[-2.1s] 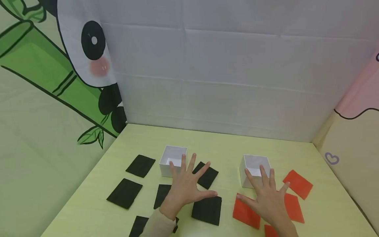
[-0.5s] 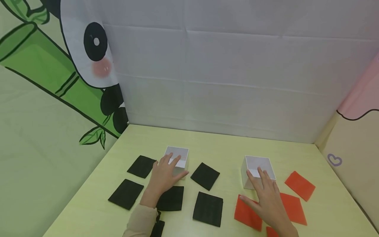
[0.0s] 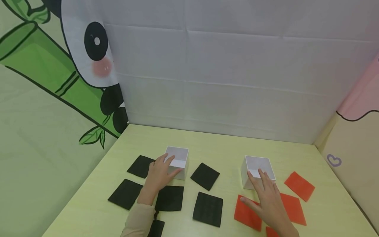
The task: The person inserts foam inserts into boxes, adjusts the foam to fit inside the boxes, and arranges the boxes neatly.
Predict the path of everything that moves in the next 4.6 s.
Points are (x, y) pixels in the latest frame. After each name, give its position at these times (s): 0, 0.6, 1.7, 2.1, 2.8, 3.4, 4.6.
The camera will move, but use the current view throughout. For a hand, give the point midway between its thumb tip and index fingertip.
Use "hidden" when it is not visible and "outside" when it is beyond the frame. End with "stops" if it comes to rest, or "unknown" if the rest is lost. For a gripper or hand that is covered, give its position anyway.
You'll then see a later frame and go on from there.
left hand: (172, 163) (164, 157) (162, 156) stops
right hand: (238, 184) (238, 184) (237, 195) (242, 205) (247, 216) (245, 216) (246, 209)

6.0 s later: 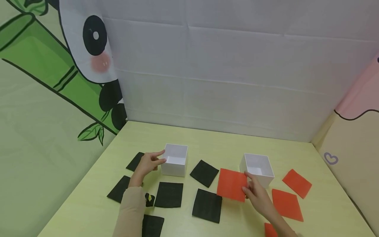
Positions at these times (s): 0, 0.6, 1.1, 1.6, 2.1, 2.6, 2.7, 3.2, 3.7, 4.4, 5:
red foam square: (232, 185) (223, 174) (212, 166) (198, 156) (185, 153) (177, 151) (176, 152) (175, 153) (174, 155) (175, 157) (176, 158)
right hand: (237, 179) (228, 170) (217, 162) (203, 153) (190, 149) (182, 146) (181, 147) (179, 148) (177, 150) (178, 153) (188, 154)

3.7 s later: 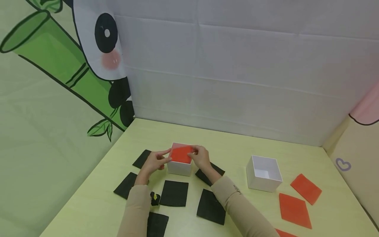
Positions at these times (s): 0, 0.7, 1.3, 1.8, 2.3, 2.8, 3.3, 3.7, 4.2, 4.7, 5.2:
right hand: (184, 150) (184, 153) (195, 154) (206, 158) (216, 167) (224, 177) (237, 185) (247, 192) (253, 202) (255, 219) (266, 236)

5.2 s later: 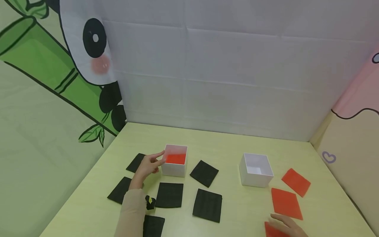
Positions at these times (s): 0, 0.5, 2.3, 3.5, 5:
red foam square: (275, 231) hidden (277, 223) (244, 202) (212, 175)

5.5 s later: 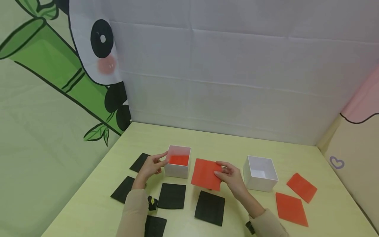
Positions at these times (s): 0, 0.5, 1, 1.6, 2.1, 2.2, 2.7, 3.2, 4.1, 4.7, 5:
red foam square: (207, 174) (198, 167) (192, 160) (183, 153) (179, 154) stops
right hand: (210, 167) (200, 160) (195, 153) (189, 148) (183, 148) (182, 148) (180, 150) (180, 152) (176, 156) stops

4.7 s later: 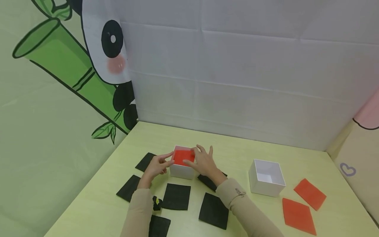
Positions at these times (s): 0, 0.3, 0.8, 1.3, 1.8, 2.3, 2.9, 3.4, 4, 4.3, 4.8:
right hand: (182, 155) (180, 155) (176, 159) (173, 160) (172, 160) (175, 158) (185, 159) (195, 160) (212, 165) (221, 168) (237, 173)

